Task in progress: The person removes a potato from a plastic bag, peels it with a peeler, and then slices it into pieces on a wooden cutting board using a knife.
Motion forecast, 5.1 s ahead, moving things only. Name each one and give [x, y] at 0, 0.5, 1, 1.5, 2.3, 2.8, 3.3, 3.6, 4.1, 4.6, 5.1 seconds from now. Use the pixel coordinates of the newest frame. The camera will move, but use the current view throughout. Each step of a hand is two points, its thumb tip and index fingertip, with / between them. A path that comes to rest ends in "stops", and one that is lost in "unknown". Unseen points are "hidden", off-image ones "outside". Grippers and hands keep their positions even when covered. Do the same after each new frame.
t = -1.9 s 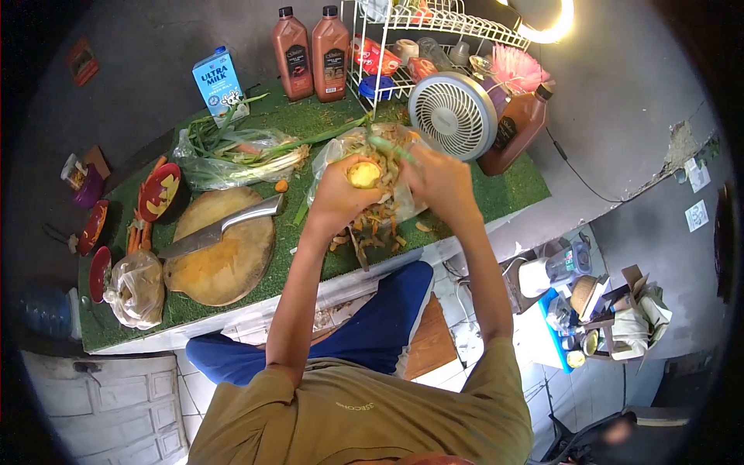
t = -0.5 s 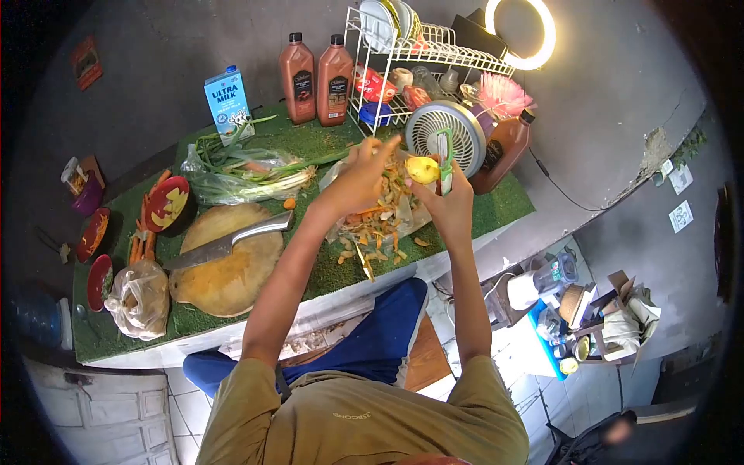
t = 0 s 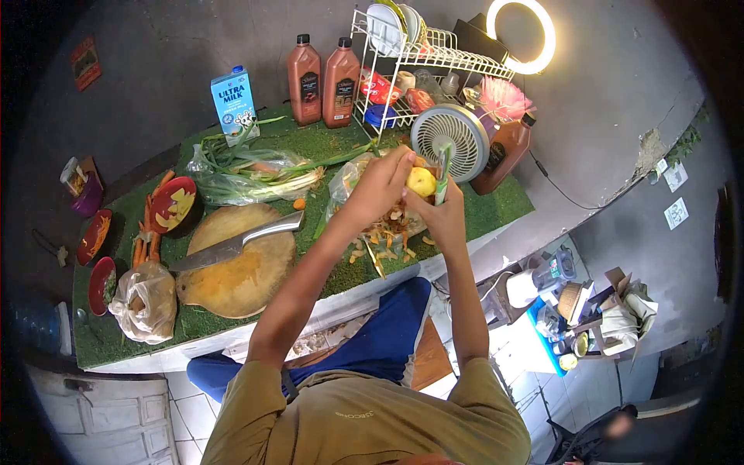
green vegetable peeler: [443, 177] [468, 180] [458, 194] [411, 191] hidden hidden [318, 215] stops
large steel kitchen knife: [235, 244] [235, 244] [235, 244] [235, 244] [235, 244] [226, 243] [244, 273] [231, 282] [228, 293] [229, 296] [222, 292]
peeled yellow potato: [421, 181] [441, 180] [434, 186] [355, 201] [208, 294] [210, 285] [219, 281] stops
left hand: [414, 159]/[413, 161] [369, 168]/[364, 165] [388, 191]/[381, 143] [352, 197]/[360, 197] [215, 306]/[209, 280] [224, 299]/[202, 259] [228, 292]/[212, 266] stops
right hand: [403, 191]/[417, 167] [423, 184]/[435, 175] [417, 194]/[426, 183] [379, 202]/[379, 191] [310, 199]/[309, 175] [264, 248]/[267, 233] [253, 300]/[257, 265] [245, 313]/[240, 273] [240, 318]/[233, 288] [242, 320]/[231, 289] [235, 314]/[222, 286]

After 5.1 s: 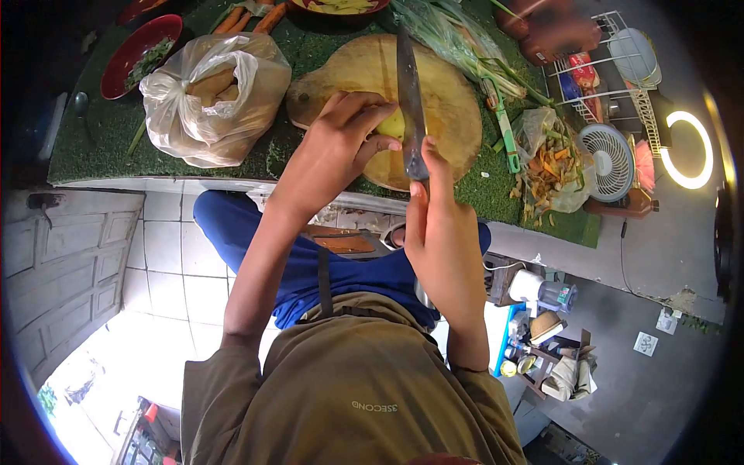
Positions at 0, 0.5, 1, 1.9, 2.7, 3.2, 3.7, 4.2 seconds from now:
large steel kitchen knife: [414, 149] [402, 113] [440, 152] [512, 173] [595, 261] [590, 251] [587, 250] [584, 243]
peeled yellow potato: [389, 123] [397, 129] [449, 172] [542, 192] [464, 104] [450, 93] [458, 95] [464, 99]
left hand: [390, 145]/[395, 105] [398, 144]/[394, 108] [435, 156]/[434, 107] [538, 178]/[528, 165] [465, 118]/[449, 88] [454, 104]/[422, 73] [457, 101]/[440, 71] [461, 101]/[449, 76]
right hand: [415, 191]/[426, 143] [400, 165]/[406, 138] [448, 180]/[450, 148] [520, 243]/[529, 203] [581, 277]/[583, 263] [576, 271]/[577, 254] [574, 269]/[576, 253] [572, 262]/[574, 247]

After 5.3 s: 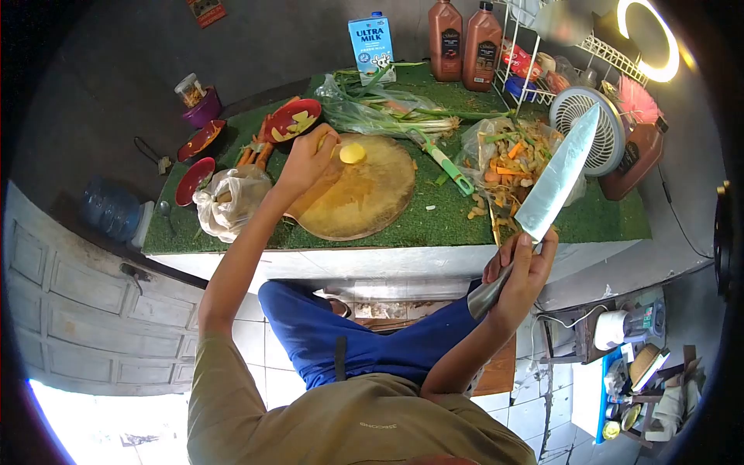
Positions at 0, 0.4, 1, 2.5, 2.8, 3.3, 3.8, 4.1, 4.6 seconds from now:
large steel kitchen knife: [542, 208] [524, 198] [364, 190] [316, 197] [330, 197] [336, 199] [347, 204] [337, 189] [379, 181]
peeled yellow potato: [324, 143] [317, 162] [317, 183] [325, 188] [325, 188] [325, 188] [325, 188] [336, 158] [322, 173]
left hand: [332, 134]/[334, 138] [314, 161]/[309, 156] [309, 188]/[322, 169] [297, 152]/[296, 144] [341, 123]/[343, 119] [347, 138]/[350, 130] [337, 118]/[338, 107] [312, 143]/[318, 146] [322, 178]/[319, 175]
right hand: [527, 231]/[529, 222] [509, 226]/[514, 214] [370, 227]/[380, 188] [328, 231]/[325, 202] [326, 231]/[324, 203] [326, 229]/[325, 202] [341, 223]/[350, 199] [346, 222]/[354, 189] [380, 218]/[396, 187]

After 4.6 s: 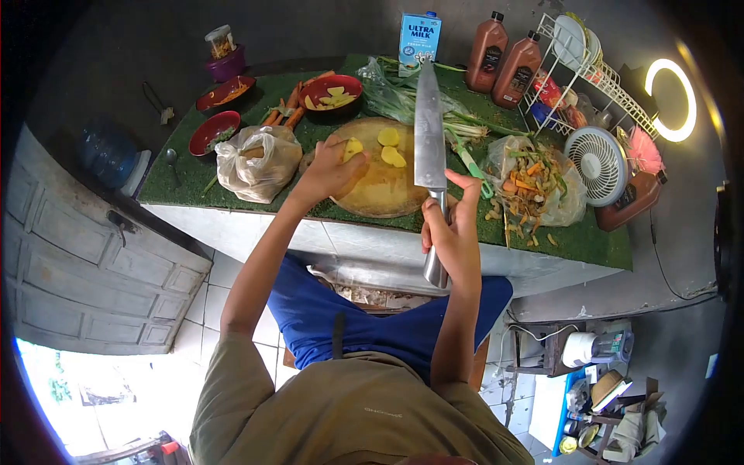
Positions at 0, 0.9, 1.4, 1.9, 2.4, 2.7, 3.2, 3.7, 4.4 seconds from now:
large steel kitchen knife: [430, 169] [387, 154] [366, 164] [361, 163] [355, 167] [353, 165] [352, 163] [352, 165] [359, 171]
peeled yellow potato: [352, 150] [352, 168] [351, 170] [351, 170] [353, 173] stops
left hand: [363, 154]/[356, 151] [351, 169]/[353, 148] [346, 166]/[348, 148] [347, 170]/[344, 148] [346, 167]/[340, 155] [347, 166]/[340, 156] stops
right hand: [426, 202]/[443, 177] [389, 180]/[399, 159] [366, 188]/[375, 168] [360, 189]/[370, 168] [357, 193]/[363, 170] stops

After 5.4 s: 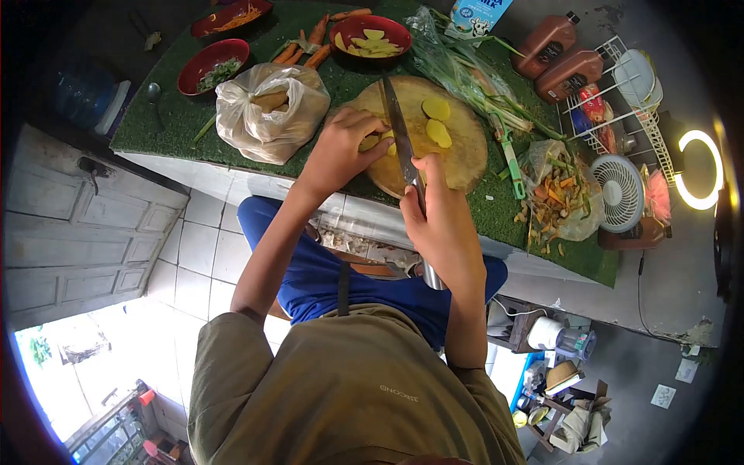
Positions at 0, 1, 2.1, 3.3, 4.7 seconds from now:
large steel kitchen knife: [407, 160] [407, 153] [399, 150] [407, 148] [395, 151]
right hand: [409, 188]/[419, 163] [407, 180]/[416, 155] [394, 180]/[405, 156] [404, 176]/[413, 153] [394, 177]/[402, 154]

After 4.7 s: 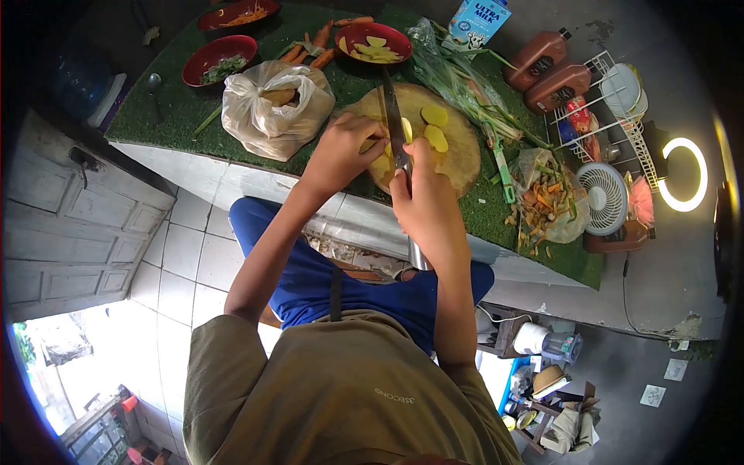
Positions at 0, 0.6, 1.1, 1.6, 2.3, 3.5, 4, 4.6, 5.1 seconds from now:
large steel kitchen knife: [400, 151] [394, 149] [402, 148] [425, 136] [471, 137] [454, 157] [470, 153] [488, 165] [489, 168]
peeled yellow potato: [374, 148] [371, 146] [374, 145] [396, 119] [389, 118] hidden [428, 141] [411, 149] [404, 162]
left hand: [382, 143]/[378, 137] [383, 144]/[377, 138] [383, 143]/[376, 139] [388, 90]/[412, 96] [379, 91]/[399, 103] [424, 103]/[445, 116] [419, 117]/[421, 112] [424, 163]/[426, 128] [403, 188]/[411, 146]
right hand: [398, 176]/[405, 155] [389, 179]/[401, 157] [401, 174]/[409, 152] [434, 165]/[438, 143] [476, 158]/[478, 143] [470, 186]/[464, 162] [474, 179]/[477, 162] [492, 187]/[495, 175] [493, 188]/[494, 176]

